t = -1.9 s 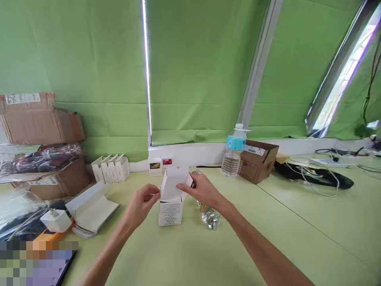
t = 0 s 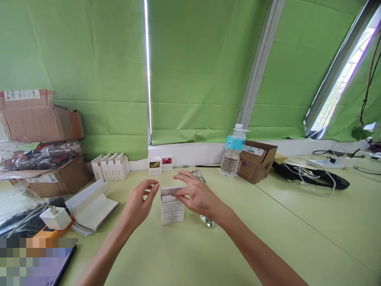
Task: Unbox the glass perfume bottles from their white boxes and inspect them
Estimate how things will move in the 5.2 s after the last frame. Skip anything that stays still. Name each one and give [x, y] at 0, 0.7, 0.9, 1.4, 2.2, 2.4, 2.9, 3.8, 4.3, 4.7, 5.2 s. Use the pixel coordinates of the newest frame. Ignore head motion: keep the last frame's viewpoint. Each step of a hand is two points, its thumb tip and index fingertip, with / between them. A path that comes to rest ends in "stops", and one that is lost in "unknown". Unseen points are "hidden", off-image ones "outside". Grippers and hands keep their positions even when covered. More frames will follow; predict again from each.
white perfume box with green picture: [173, 209] [172, 205] [167, 201] [166, 197] stops
round glass perfume bottle: [208, 221] [208, 221] [208, 221] [208, 221] [199, 216] [190, 221] [185, 225] [185, 231] stops
left hand: [159, 185]/[160, 186] [167, 212]/[168, 204] [163, 209]/[163, 201] [163, 209]/[162, 202] [177, 221]/[174, 217] [184, 231]/[179, 211] [185, 231]/[183, 224] [188, 237]/[186, 230] stops
right hand: [179, 195]/[177, 202] [181, 192]/[176, 187] [189, 186]/[184, 183] [218, 206]/[214, 200] [202, 216]/[198, 208] [199, 219]/[192, 209] [211, 224]/[213, 231] [195, 221]/[187, 216] [195, 224]/[186, 221] [194, 223]/[188, 224] [193, 223]/[187, 226]

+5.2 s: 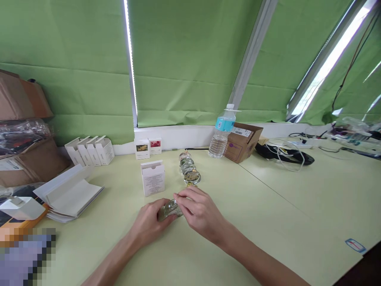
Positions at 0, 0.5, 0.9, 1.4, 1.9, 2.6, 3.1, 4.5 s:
silver perfume cap: hidden hidden hidden hidden [201, 195] [180, 192] [175, 198] [176, 199]
right hand: [180, 202]/[174, 205] [180, 203]/[172, 202] [179, 201]/[172, 204] [181, 202]/[174, 193] [201, 200]/[201, 198] [184, 196]/[182, 189] [181, 201]/[177, 200] [179, 201]/[178, 207]

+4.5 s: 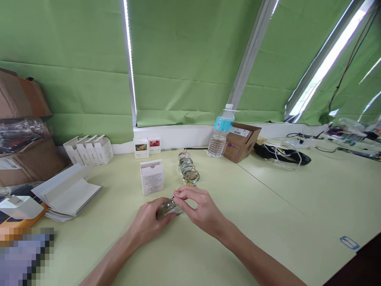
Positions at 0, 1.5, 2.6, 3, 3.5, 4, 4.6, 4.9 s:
white perfume box with green picture: [152, 178] [154, 178] [171, 183] [171, 187] [173, 190] [177, 193] stops
round glass perfume bottle: [170, 209] [176, 208] [178, 191] [178, 193] [179, 196] [181, 196] [178, 200] [176, 200]
silver perfume cap: [175, 198] [177, 198] [197, 191] [194, 192] [192, 195] [192, 194] [187, 193] [185, 193]
left hand: [172, 214]/[172, 207] [148, 175]/[150, 169] [166, 196]/[174, 185] [169, 199]/[176, 185] [169, 203]/[178, 183] [178, 206]/[183, 181] stops
right hand: [178, 200]/[177, 206] [175, 211]/[184, 210] [186, 199]/[186, 184] [187, 200]/[183, 186] [186, 204]/[180, 193] [189, 203]/[184, 190] [185, 209]/[179, 200] [185, 207]/[179, 204]

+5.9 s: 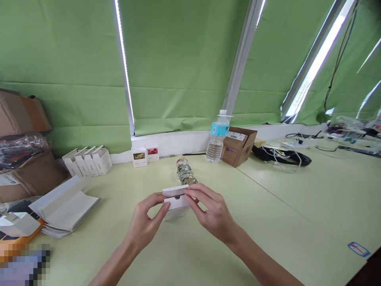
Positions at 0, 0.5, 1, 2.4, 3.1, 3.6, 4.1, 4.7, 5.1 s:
white perfume box with green picture: [176, 204] [174, 204] [175, 205] [167, 205] [162, 202] [159, 201] [154, 183] [153, 158] [152, 155]
left hand: [169, 205]/[172, 202] [167, 197]/[163, 187] [163, 199]/[170, 192] [156, 208]/[160, 188] [161, 211]/[160, 197] [160, 214]/[161, 200] [144, 193]/[146, 193] [147, 192]/[148, 194] [148, 190]/[150, 193]
right hand: [191, 199]/[184, 194] [185, 200]/[185, 178] [187, 198]/[180, 190] [171, 225]/[176, 188] [174, 216]/[169, 201] [167, 208]/[160, 188] [164, 186]/[154, 171] [160, 163]/[152, 150] [151, 163]/[152, 148]

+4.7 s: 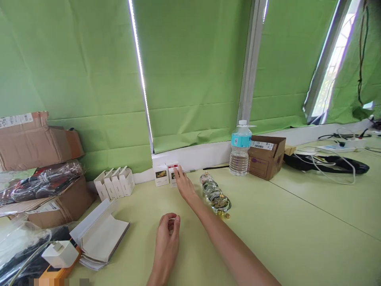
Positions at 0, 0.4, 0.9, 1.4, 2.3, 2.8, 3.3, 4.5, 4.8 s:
white perfume box with open flap: [127, 181] [127, 181] [127, 181] [127, 181] [127, 181] [125, 181] [145, 190] [190, 224] [189, 238]
left hand: [179, 217]/[179, 218] [180, 214]/[181, 217] [181, 216]/[182, 220] [179, 213]/[181, 218] [148, 209]/[153, 211] [131, 211]/[149, 206] [142, 210]/[149, 209] [190, 234]/[181, 224] [186, 250]/[181, 241]
right hand: [183, 181]/[174, 168] [174, 181]/[173, 166] [172, 185]/[173, 178] [173, 183]/[173, 180] [138, 195]/[136, 192] [119, 190]/[120, 187] [149, 200]/[144, 201] outside outside

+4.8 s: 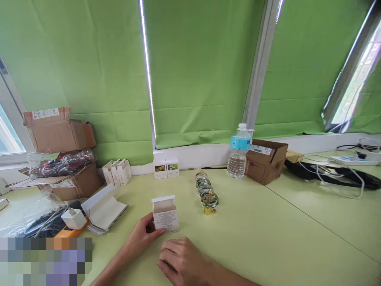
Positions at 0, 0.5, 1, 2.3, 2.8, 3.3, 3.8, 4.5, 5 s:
white perfume box with open flap: [166, 215] [160, 209] stops
white cardboard insert: [104, 208] [104, 208] [104, 208] [110, 199] [135, 216] [168, 236] [162, 244] [163, 240] [167, 233]
left hand: [167, 229]/[166, 223] [142, 212]/[145, 205] [105, 211]/[97, 197] [99, 200]/[101, 193] [99, 219]/[95, 209] [151, 282]/[157, 251] [157, 239]/[151, 214] [154, 239]/[159, 224] [142, 226]/[142, 214]
right hand: [161, 264]/[163, 267] [160, 266]/[158, 272] [161, 264]/[158, 271] [161, 265]/[161, 270] [157, 281]/[155, 252] [178, 260]/[167, 253] [175, 248]/[166, 232] [167, 251]/[167, 224] [171, 235]/[171, 225]

